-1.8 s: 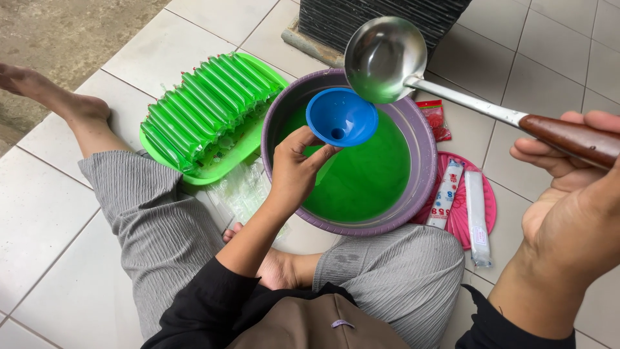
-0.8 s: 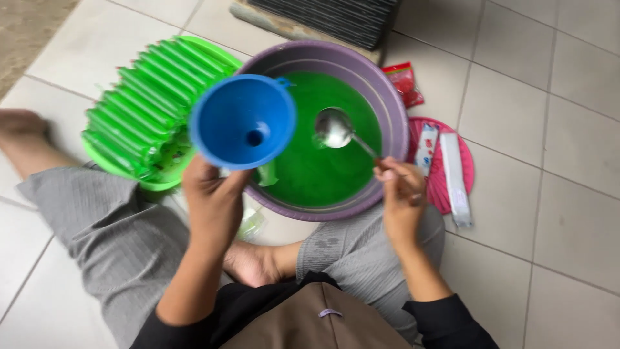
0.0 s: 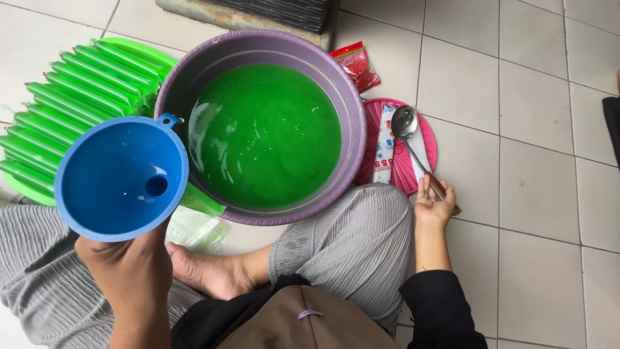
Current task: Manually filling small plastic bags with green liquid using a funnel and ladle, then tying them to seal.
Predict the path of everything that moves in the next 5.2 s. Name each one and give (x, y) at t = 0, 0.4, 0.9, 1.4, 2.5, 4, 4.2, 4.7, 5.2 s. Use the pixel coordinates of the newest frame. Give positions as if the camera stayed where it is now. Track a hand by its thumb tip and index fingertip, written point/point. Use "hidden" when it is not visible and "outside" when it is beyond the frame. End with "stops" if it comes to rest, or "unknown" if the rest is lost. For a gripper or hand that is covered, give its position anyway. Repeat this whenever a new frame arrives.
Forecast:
steel ladle with wooden handle: (418, 158) (404, 159) stops
blue plastic funnel: (122, 178) (172, 169) (208, 151) (396, 83) hidden (372, 167) stops
plastic tube bag of green liquid: (199, 200) (211, 212) (219, 196) (227, 178) (244, 169) (275, 205) (275, 201) (285, 193) (283, 194)
left hand: (169, 193)/(158, 229) (196, 196)/(189, 194) (235, 171)/(234, 160) (230, 162)/(229, 163) (240, 162)/(232, 155) (254, 135)/(263, 145) (250, 133)/(261, 144) (249, 136)/(258, 144) (256, 143)/(267, 149)
right hand: (453, 187)/(443, 182) (423, 179)/(416, 183) (217, 208)/(239, 78) (384, 96)/(426, 66) (245, 164)/(242, 154) (276, 209)/(261, 206) (279, 209)/(274, 204) (297, 201)/(273, 209) (330, 185)/(324, 183)

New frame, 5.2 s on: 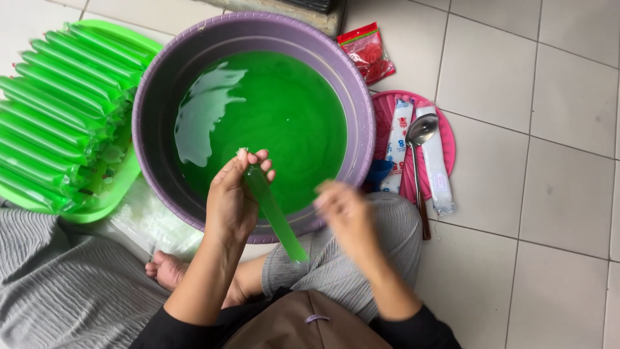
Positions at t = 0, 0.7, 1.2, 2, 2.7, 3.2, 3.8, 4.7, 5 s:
plastic tube bag of green liquid: (273, 210) (257, 229) (242, 259) (205, 240) (103, 188) (208, 189) (200, 348) outside outside
red rubber band: hidden hidden (259, 182) (223, 153) hidden hidden (268, 186) (256, 219) (262, 211)
left hand: (243, 152)/(256, 159) (252, 163)/(265, 172) (251, 186)/(263, 188) (193, 145)/(200, 153) (249, 235)/(265, 229) (247, 273)/(262, 264) (186, 244)/(209, 233) (204, 251)/(222, 243) (213, 290)/(236, 282)
right hand: (327, 199)/(321, 196) (390, 128)/(397, 129) (264, 185)/(263, 175) (264, 152)/(244, 154) (330, 211)/(327, 229) (275, 217)/(277, 237) (317, 173)/(318, 177) (336, 190)/(340, 199) (311, 195)/(315, 205)

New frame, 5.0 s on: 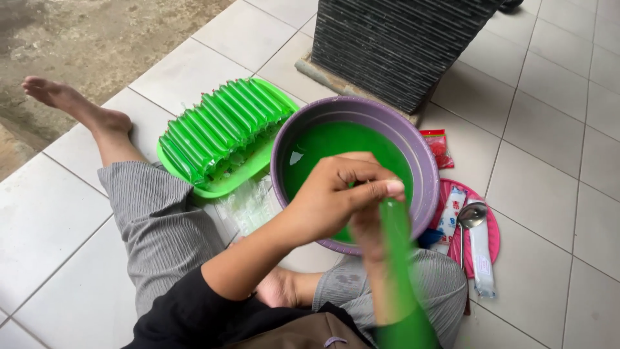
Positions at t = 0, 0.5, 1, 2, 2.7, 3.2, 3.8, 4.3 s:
plastic tube bag of green liquid: (399, 257) (388, 198) (377, 146) (332, 235) (307, 233) (327, 238) (315, 221) (313, 226)
red rubber band: (401, 183) (404, 180) (375, 194) (326, 216) (311, 229) (323, 223) (318, 217) hidden
left hand: (401, 187)/(406, 192) (391, 176)/(396, 178) (390, 178)/(395, 181) (322, 203)/(329, 212) (309, 211)/(315, 219) (316, 211)/(323, 218) (309, 202)/(315, 206) (305, 216)/(305, 219)
right hand: (415, 196)/(415, 205) (421, 190)/(421, 197) (424, 202)/(418, 212) (349, 216)/(338, 205) (310, 236)/(308, 234) (321, 238)/(331, 235) (315, 236)/(334, 239) (329, 217)/(317, 214)

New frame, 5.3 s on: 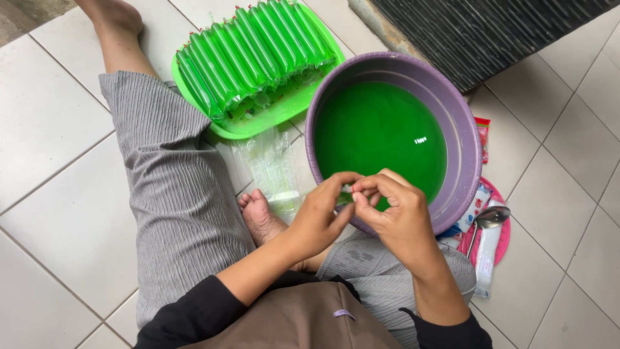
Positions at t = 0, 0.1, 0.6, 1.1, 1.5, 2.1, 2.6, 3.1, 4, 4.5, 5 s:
plastic tube bag of green liquid: (343, 199) (346, 197) (346, 199) (343, 203) (341, 202) (328, 187) (278, 102) (238, 44) (232, 63) (232, 63) hidden
red rubber band: hidden hidden hidden hidden hidden (331, 136) (273, 72) hidden hidden hidden hidden
empty clear plastic bag: hidden hidden hidden hidden hidden hidden hidden hidden hidden (265, 138) (282, 179)
left hand: (358, 207)/(361, 179) (357, 202)/(359, 172) (363, 202)/(359, 183) (366, 200)/(358, 183) (365, 198)/(356, 184) (334, 148)/(322, 135) (291, 126)/(281, 112) (262, 62)/(244, 41) (265, 97)/(263, 61) (257, 134)/(257, 124) (281, 169)/(281, 165)
right hand: (354, 196)/(352, 191) (361, 192)/(358, 188) (364, 189)/(366, 187) (364, 187)/(365, 183) (360, 184)/(362, 180) (320, 221)/(342, 198) (328, 195)/(338, 164) (350, 182)/(348, 173) (355, 184)/(351, 177) (371, 207)/(370, 200) (369, 221)/(368, 213)

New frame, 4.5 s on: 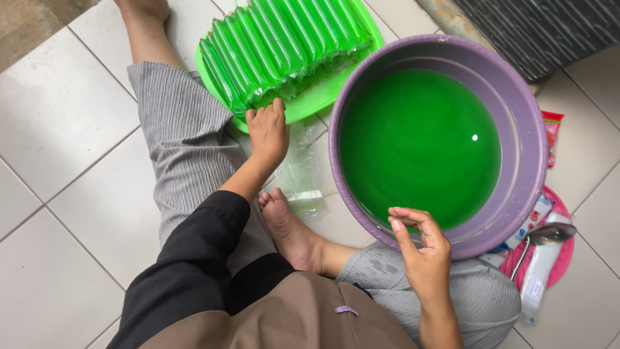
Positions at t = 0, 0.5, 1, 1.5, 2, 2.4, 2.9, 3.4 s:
blue plastic funnel: (498, 249) (498, 249) (498, 249) (498, 249) (487, 243) (525, 239) (505, 212) (541, 229)
empty clear plastic bag: (289, 131) (302, 179) (366, 256) (409, 244) (387, 203) (386, 211) (393, 209) (425, 209)
left hand: (281, 126)/(280, 116) (302, 168)/(302, 164) (368, 263)/(368, 252) (402, 242)/(400, 236) (391, 199)/(392, 191) (386, 204)/(384, 202) (390, 212)/(379, 215) (417, 208)/(413, 208)
right hand: (396, 222)/(395, 214) (393, 238)/(392, 229) (366, 261)/(370, 254) (446, 253)/(454, 245) (493, 248)/(501, 243) (528, 250)/(533, 253) (518, 248)/(527, 245) (551, 267)/(561, 260)

